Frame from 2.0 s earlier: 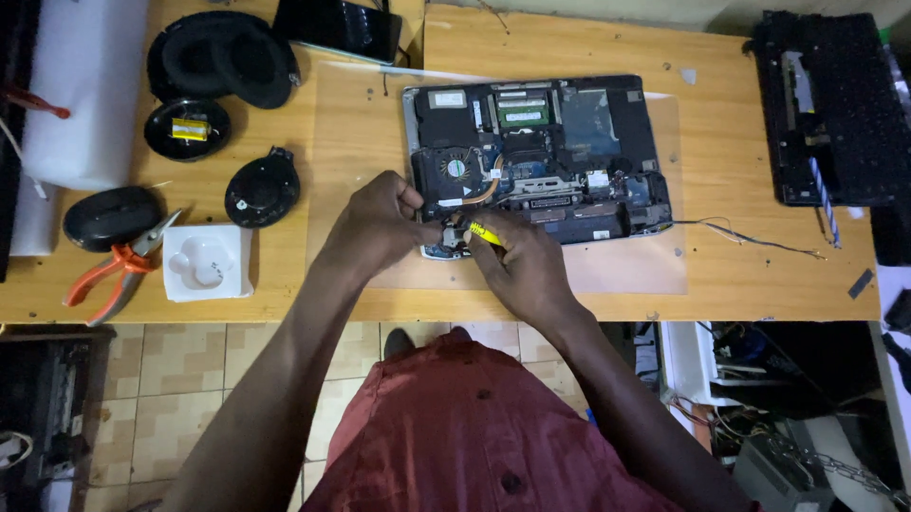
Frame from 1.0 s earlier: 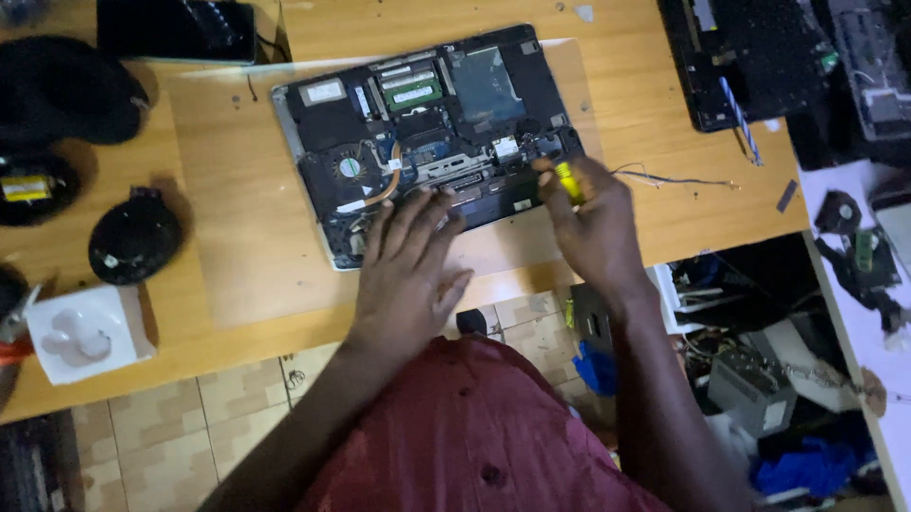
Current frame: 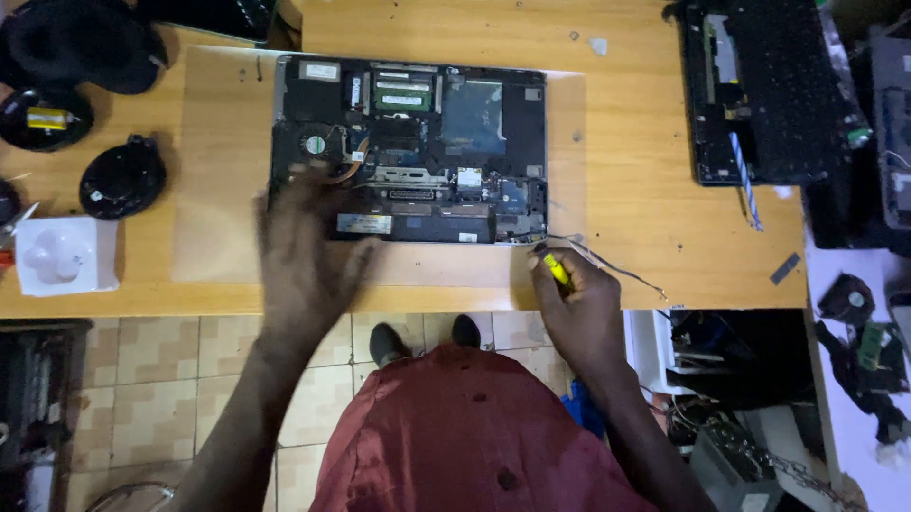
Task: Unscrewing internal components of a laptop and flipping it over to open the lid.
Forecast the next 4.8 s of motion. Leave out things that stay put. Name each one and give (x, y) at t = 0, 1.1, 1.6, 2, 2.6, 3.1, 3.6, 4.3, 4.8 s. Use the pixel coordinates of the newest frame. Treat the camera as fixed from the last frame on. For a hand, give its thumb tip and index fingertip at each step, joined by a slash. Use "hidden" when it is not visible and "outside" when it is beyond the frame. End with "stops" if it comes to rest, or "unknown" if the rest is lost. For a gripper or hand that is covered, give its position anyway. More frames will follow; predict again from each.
yellow and black screwdriver: (554, 266) (459, 252) (433, 225) (427, 222) (467, 219) (488, 215) (496, 226) (492, 223) (512, 221)
left hand: (381, 240)/(347, 195) (430, 251)/(439, 231) (379, 245)/(373, 201) (363, 225)/(372, 211) (395, 233)/(405, 229) (397, 241)/(394, 235) (403, 245)/(395, 239) (403, 246)/(393, 239) (421, 244)/(405, 235)
right hand: (537, 261)/(531, 259) (483, 223)/(445, 241) (432, 220)/(435, 211) (435, 213)/(431, 207) (481, 206)/(481, 207) (497, 207)/(498, 203) (506, 215)/(504, 213) (506, 212)/(504, 210) (526, 216)/(525, 211)

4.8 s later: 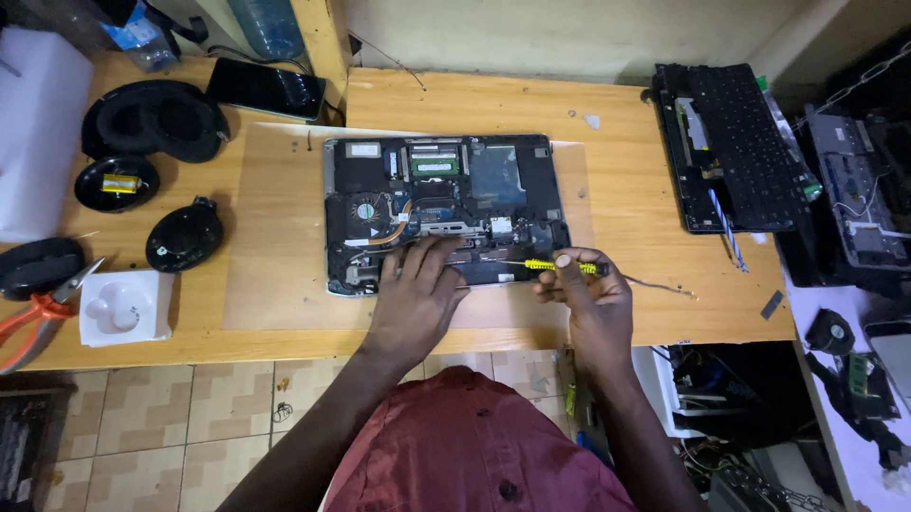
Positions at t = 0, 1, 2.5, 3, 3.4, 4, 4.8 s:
Dell laptop: (444, 210) (447, 213) (489, 179) (484, 177) (484, 177) (462, 181) (445, 223)
yellow and black screwdriver: (549, 265) (598, 287) (667, 204) (654, 198) (657, 202) (653, 219) (612, 278)
left hand: (469, 286)/(454, 279) (390, 259)/(325, 255) (407, 234)/(382, 187) (398, 232)/(390, 189) (404, 227)/(388, 181) (562, 205)/(558, 178) (522, 297)/(524, 285)
right hand: (563, 259)/(559, 256) (571, 286)/(574, 276) (610, 194)/(657, 164) (602, 190)/(638, 142) (603, 185)/(633, 145) (587, 206)/(629, 167) (570, 282)/(568, 252)

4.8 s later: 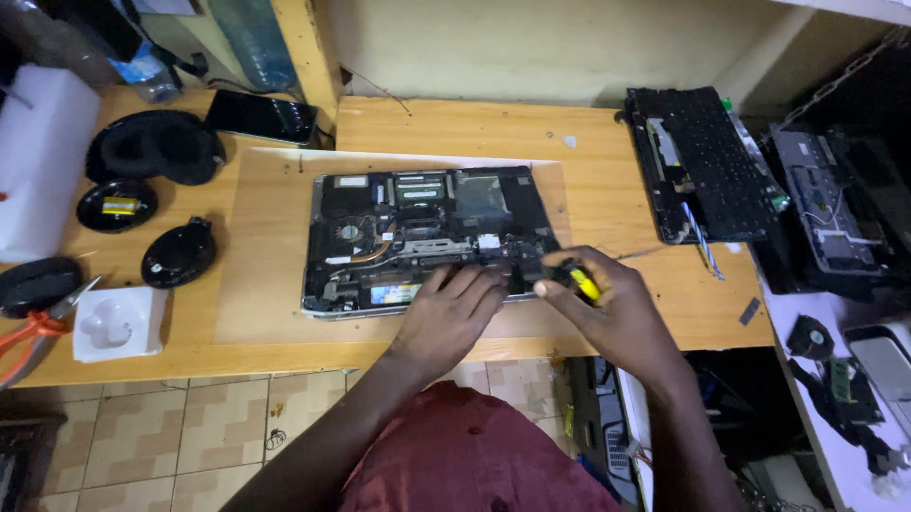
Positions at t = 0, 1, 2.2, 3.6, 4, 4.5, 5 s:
Dell laptop: (430, 238) (431, 232) (437, 188) (437, 261) (436, 270) (436, 279) (439, 281)
yellow and black screwdriver: (582, 282) (538, 182) (615, 222) hidden hidden hidden hidden
left hand: (501, 303)/(503, 292) (349, 182)/(308, 199) (279, 111)/(325, 118) (267, 152)/(328, 143) (256, 176)/(331, 184) (240, 258)/(320, 229) (250, 274)/(328, 237)
right hand: (543, 287)/(541, 259) (523, 189)/(541, 197) (620, 167)/(601, 184) (552, 356)/(551, 324) (527, 254)/(546, 212) (539, 280)/(546, 228) (533, 253)/(540, 221)

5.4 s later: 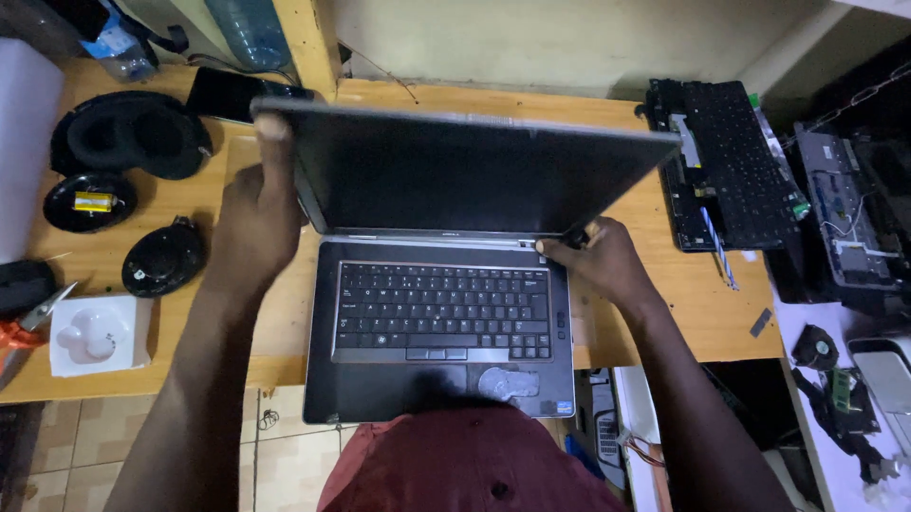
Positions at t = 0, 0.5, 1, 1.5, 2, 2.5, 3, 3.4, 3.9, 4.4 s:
Dell laptop: (444, 265) (444, 265) (442, 268) (436, 258) (438, 258) (444, 263) (447, 272) (452, 271) (453, 292) (450, 291)
yellow and black screwdriver: hidden hidden hidden hidden hidden hidden (586, 243) (601, 243) (600, 257) hidden
left hand: (266, 124)/(324, 195) (282, 165)/(323, 202) (261, 192)/(312, 218) (267, 157)/(320, 198) (262, 152)/(324, 187) (261, 162)/(323, 181) (262, 178)/(301, 229) (265, 185)/(296, 226) (280, 207)/(298, 221) (266, 205)/(316, 208)
right hand: (543, 248)/(552, 235) (542, 250)/(536, 230) (550, 244)/(553, 223) (541, 244)/(557, 229) (540, 253)/(555, 236) (548, 245)/(552, 234) (562, 242)/(567, 231) (572, 236)/(576, 239) (570, 249)/(564, 246) (568, 244)/(567, 252)

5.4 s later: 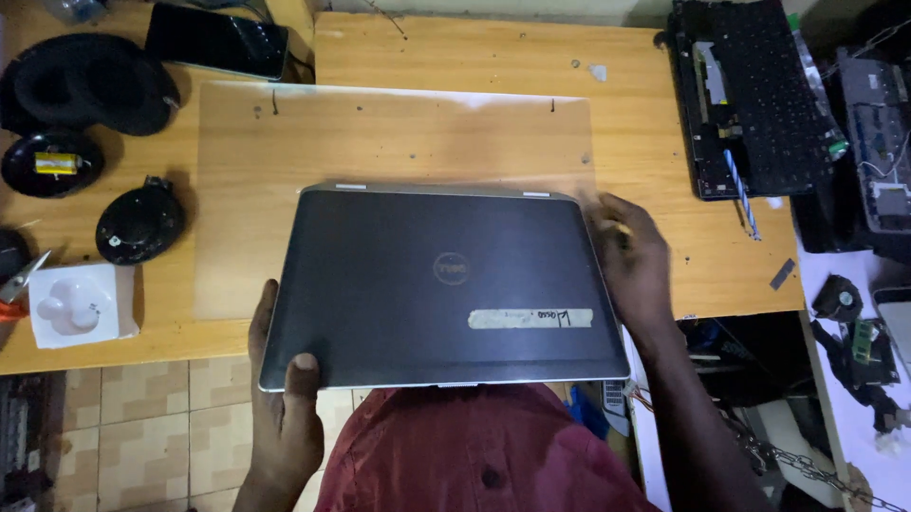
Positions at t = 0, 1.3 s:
Dell laptop: (446, 284) (494, 200)
left hand: (299, 355)/(279, 288) (327, 247)/(268, 228)
right hand: (598, 229)/(596, 200) (665, 224)/(697, 199)

